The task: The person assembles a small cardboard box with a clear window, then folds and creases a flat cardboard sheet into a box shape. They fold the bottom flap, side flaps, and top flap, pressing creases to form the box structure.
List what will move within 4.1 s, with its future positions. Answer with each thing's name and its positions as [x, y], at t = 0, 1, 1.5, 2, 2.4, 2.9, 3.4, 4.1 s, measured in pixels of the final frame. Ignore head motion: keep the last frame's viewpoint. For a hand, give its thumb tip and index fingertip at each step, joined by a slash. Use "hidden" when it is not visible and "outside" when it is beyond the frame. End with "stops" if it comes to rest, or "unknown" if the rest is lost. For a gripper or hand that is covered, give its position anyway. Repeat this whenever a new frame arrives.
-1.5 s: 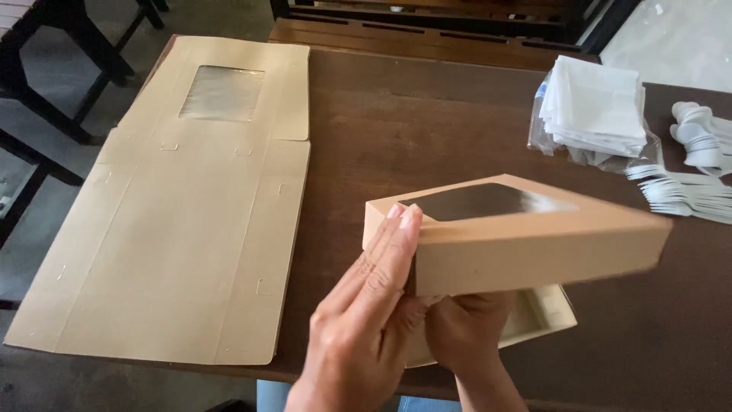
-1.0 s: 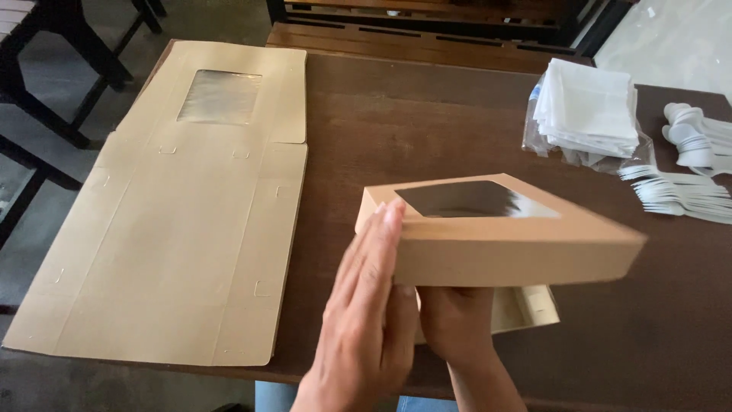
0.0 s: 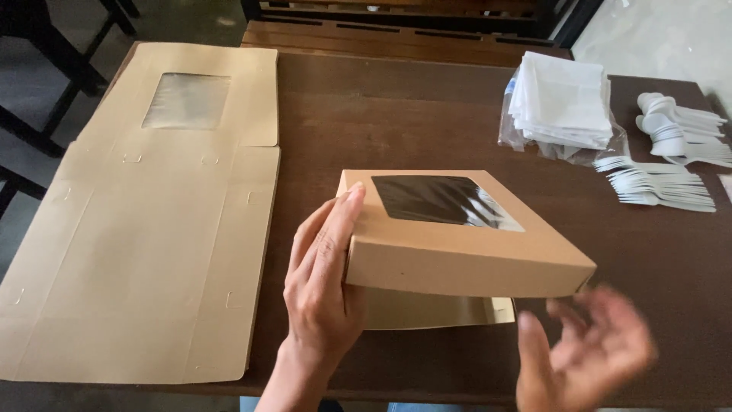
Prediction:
brown cardboard box with clear window: [452, 246] [447, 230] [454, 230] [451, 230] [437, 219] [435, 204] [425, 199] [418, 207]
left hand: [323, 257]/[354, 201] [341, 225]/[349, 174] [346, 238]/[358, 184] [344, 225]/[346, 175] [358, 229]/[341, 158] [354, 166]/[354, 139] [335, 197]/[346, 137] [320, 220]/[344, 162]
right hand: [532, 321]/[617, 305] [538, 247]/[574, 205] [566, 223]/[565, 194] [572, 218]/[564, 190] [512, 213]/[523, 165] [525, 175]/[503, 143] [502, 200]/[492, 144] [481, 233]/[492, 169]

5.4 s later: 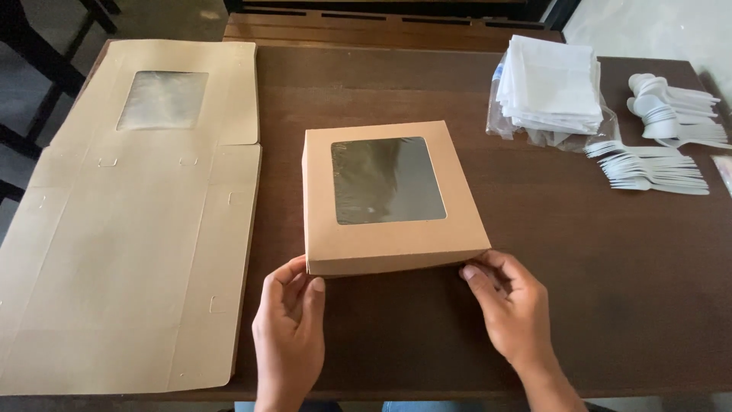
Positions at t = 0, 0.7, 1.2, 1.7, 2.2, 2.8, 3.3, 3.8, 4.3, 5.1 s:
brown cardboard box with clear window: [391, 197] [394, 193] [395, 193] [395, 194] [396, 190] [395, 191] [395, 191] [396, 220] [413, 222] [409, 230]
left hand: [315, 283]/[307, 264] [319, 284]/[318, 262] [324, 277]/[293, 252] [307, 269]/[296, 241] [312, 265]/[311, 236] [312, 270]/[316, 248] [324, 242]/[306, 205] [298, 197]/[265, 150] [330, 167]/[342, 156] [316, 176]/[341, 169]
right hand: [470, 272]/[469, 261] [467, 278]/[468, 254] [465, 281]/[478, 252] [466, 276]/[480, 236] [460, 272]/[473, 230] [457, 272]/[460, 234] [467, 268]/[464, 235] [493, 263]/[480, 243] [439, 151]/[436, 119] [503, 276]/[488, 226]

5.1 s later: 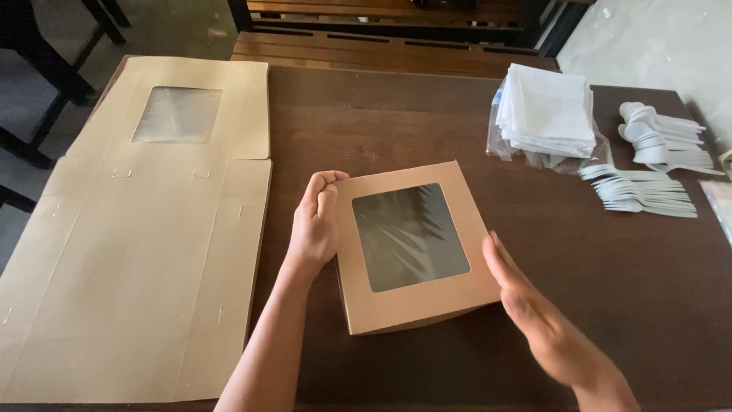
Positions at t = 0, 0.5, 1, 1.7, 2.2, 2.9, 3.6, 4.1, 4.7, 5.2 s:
brown cardboard box with clear window: [414, 245] [412, 242] [406, 248] [407, 248] [378, 249] [387, 233] [391, 223] [405, 215] [393, 196] [429, 122]
left hand: [326, 191]/[349, 185] [316, 228]/[326, 218] [385, 326]/[340, 241] [390, 322]/[333, 244] [485, 392]/[416, 306] [377, 310]/[325, 233] [418, 309]/[345, 257] [379, 292]/[321, 195] [367, 259]/[328, 214] [375, 326]/[361, 284]
right hand: [504, 291]/[489, 242] [503, 245]/[517, 207] [465, 198]/[473, 160] [492, 350]/[490, 284] [457, 215]/[474, 174] [436, 201]/[447, 163] [464, 241]/[483, 204] [472, 180]/[482, 147] [424, 285]/[433, 227] [404, 183]/[412, 140]

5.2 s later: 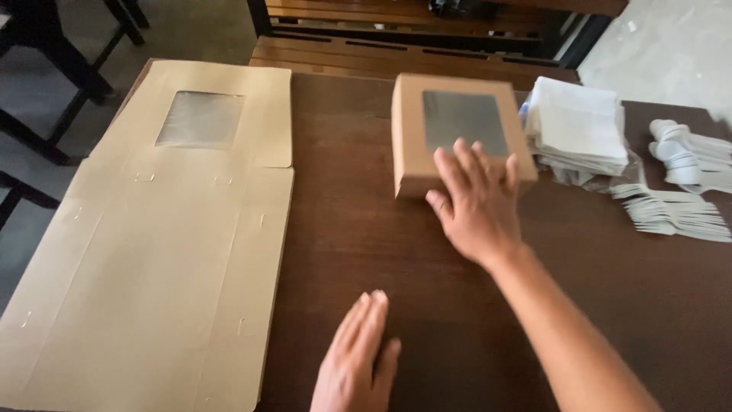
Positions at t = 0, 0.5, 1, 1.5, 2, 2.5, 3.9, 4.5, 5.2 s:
brown cardboard box with clear window: [460, 135] [462, 102] [462, 101] [454, 108] [454, 114] [454, 114] [469, 106] [391, 83] [194, 94]
flat cardboard sheet with clear window: [166, 231] [166, 231] [165, 230] [153, 231] [124, 241] [290, 304] [455, 308] [447, 309] [447, 309]
left hand: [396, 343]/[382, 299] [283, 323]/[212, 275] [270, 311]/[232, 298] [199, 290]/[200, 319] [168, 292]/[165, 250] outside/[356, 330] [411, 122]/[401, 141] [336, 98]/[322, 103] [135, 117]/[133, 131]
right hand: [428, 195]/[438, 151] [431, 160]/[445, 114] [430, 160]/[444, 113] [419, 169]/[433, 116] [312, 247]/[305, 209] [377, 287]/[356, 261] [509, 238]/[496, 222] stops

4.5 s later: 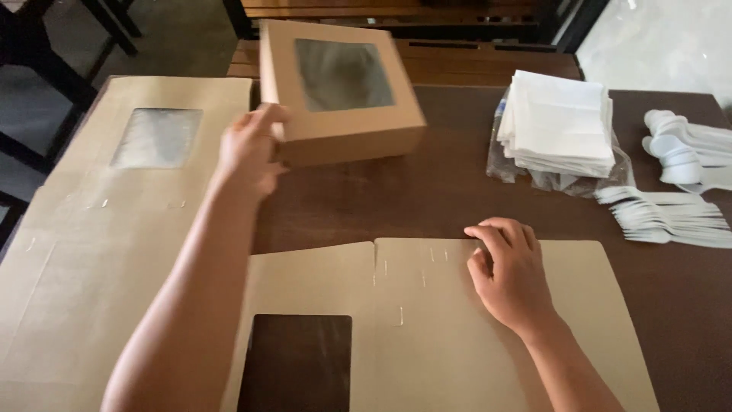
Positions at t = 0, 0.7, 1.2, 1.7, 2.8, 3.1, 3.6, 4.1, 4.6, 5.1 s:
brown cardboard box with clear window: [341, 94] [135, 118] [122, 138] stops
flat cardboard sheet with clear window: [429, 326] [429, 326] [429, 329] [460, 312] [388, 233] [374, 231] [381, 251] [362, 187] [360, 168] [359, 170]
left hand: [286, 112]/[277, 117] [79, 145]/[82, 158] outside/[261, 370] unknown
right hand: [484, 251]/[471, 236] [478, 254]/[468, 234] [479, 266]/[491, 242] [526, 259]/[550, 244] [486, 327]/[477, 286] [469, 362]/[461, 312] outside/[450, 410] [422, 363]/[427, 292] [466, 277]/[485, 232] [498, 245]/[508, 232]

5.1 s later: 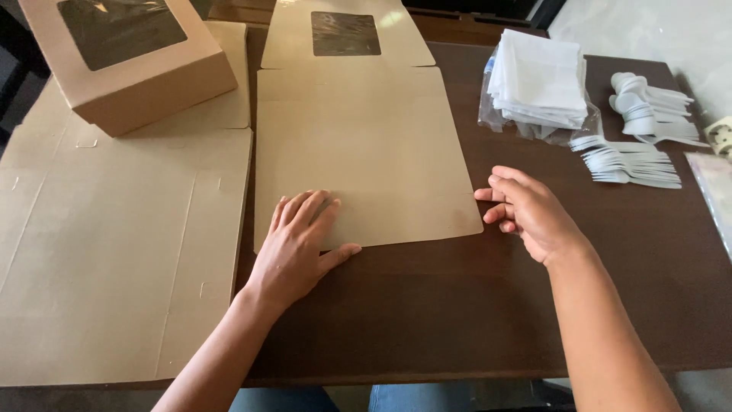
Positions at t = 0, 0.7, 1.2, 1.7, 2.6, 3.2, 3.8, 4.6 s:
left hand: [357, 249]/[339, 204] [358, 249]/[340, 206] [362, 255]/[342, 205] [351, 252]/[345, 215] [355, 256]/[348, 257] [344, 218]/[343, 237] [341, 213]/[313, 223] [345, 214]/[322, 200]
right hand: [492, 179]/[497, 173] [492, 167]/[475, 181] [475, 167]/[469, 167] [469, 178]/[473, 168] [433, 251]/[417, 247] [422, 235]/[417, 238] [414, 226]/[427, 221] [407, 221]/[426, 191]

